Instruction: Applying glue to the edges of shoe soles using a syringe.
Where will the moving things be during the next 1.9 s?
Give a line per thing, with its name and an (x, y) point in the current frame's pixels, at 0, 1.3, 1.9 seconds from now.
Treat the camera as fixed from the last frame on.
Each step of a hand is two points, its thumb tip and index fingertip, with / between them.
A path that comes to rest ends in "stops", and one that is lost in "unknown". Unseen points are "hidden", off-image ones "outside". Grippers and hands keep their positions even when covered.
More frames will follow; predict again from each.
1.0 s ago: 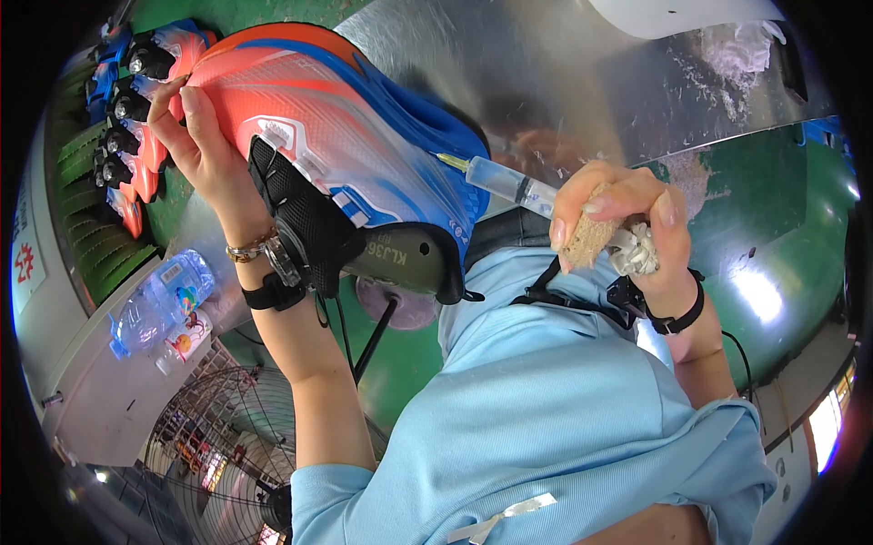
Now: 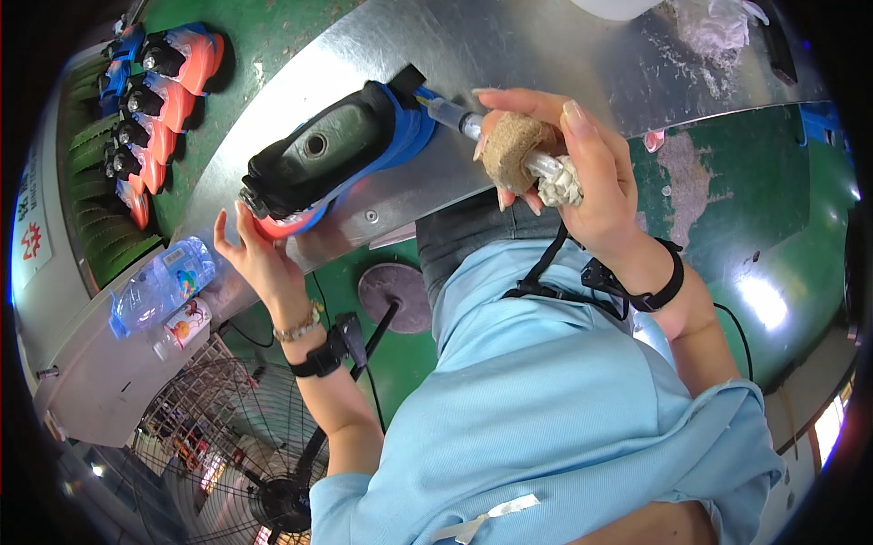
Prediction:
blue and coral sneaker: (334, 153) (386, 188) (409, 171)
glue syringe with sponge and wadded padding: (505, 144) (544, 197) (657, 245)
left hand: (237, 210)/(226, 210) (416, 292)/(453, 233) (468, 241)/(529, 188)
right hand: (578, 105)/(486, 104) (602, 86)/(486, 126) (791, 216)/(690, 109)

